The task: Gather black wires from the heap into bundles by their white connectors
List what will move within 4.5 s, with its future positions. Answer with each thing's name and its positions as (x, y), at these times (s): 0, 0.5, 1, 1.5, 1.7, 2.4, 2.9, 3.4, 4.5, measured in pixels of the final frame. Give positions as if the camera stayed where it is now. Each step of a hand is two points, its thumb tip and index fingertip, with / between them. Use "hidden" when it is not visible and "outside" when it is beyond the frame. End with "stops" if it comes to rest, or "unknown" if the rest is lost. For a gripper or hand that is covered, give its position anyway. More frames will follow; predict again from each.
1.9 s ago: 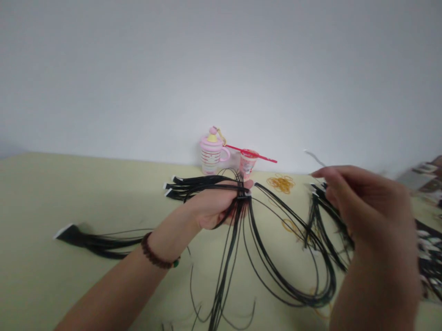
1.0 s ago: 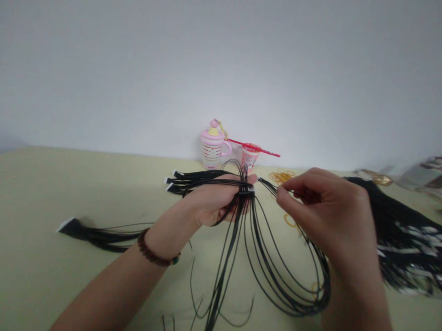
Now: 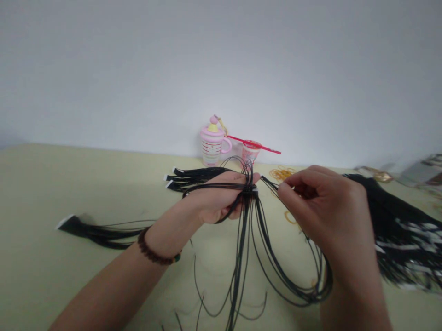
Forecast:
bundle of black wires with white connectors: (248, 195) (249, 195) (249, 195) (250, 195) (250, 195) (251, 197) (252, 190) (253, 185) (249, 190)
left hand: (268, 178)/(254, 190) (264, 176)/(252, 189) (264, 177)/(254, 190) (266, 177)/(253, 191) (265, 176)/(253, 190) (263, 194)/(257, 195) (263, 181)/(263, 182) (257, 173)/(255, 174) (255, 177)/(258, 183)
right hand: (285, 186)/(286, 194) (284, 188)/(285, 196) (285, 185)/(287, 193) (281, 186)/(282, 195) (279, 185)/(280, 194) (265, 183)/(266, 191) (265, 180)/(267, 174) (267, 174)/(269, 171) (268, 179)/(267, 170)

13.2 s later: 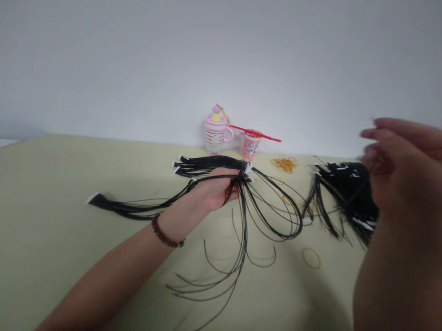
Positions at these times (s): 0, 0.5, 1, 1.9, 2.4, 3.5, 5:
left hand: (243, 176)/(244, 171) (244, 173)/(246, 171) (243, 173)/(244, 172) (248, 176)/(245, 174) (249, 174)/(247, 177) (251, 174)/(249, 183) (243, 172)/(241, 168)

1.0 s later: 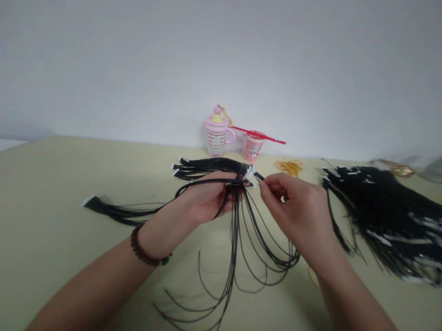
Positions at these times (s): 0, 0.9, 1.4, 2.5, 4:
left hand: (242, 179)/(243, 178) (247, 183)/(244, 180) (248, 181)/(246, 184) (250, 181)/(247, 191) (242, 178)/(239, 174)
right hand: (266, 186)/(264, 190) (266, 186)/(265, 192) (262, 187)/(261, 192) (261, 191)/(258, 194) (254, 201)/(245, 201)

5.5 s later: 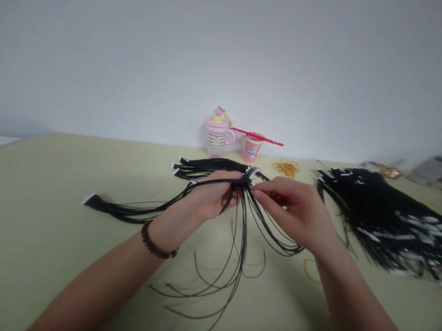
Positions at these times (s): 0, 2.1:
bundle of black wires with white connectors: (244, 187) (228, 179)
left hand: (249, 177)/(246, 176) (239, 172)/(238, 170)
right hand: (259, 196)/(255, 198) (257, 177)/(259, 179)

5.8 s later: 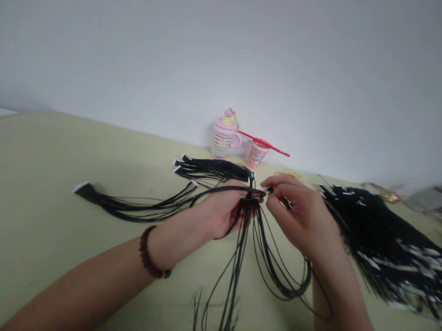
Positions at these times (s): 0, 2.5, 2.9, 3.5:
left hand: (257, 193)/(256, 193) (261, 189)/(258, 190) (255, 185)/(257, 184) (252, 185)/(255, 186)
right hand: (268, 195)/(272, 210) (272, 193)/(273, 193) (288, 199)/(289, 176) (258, 218)/(253, 213)

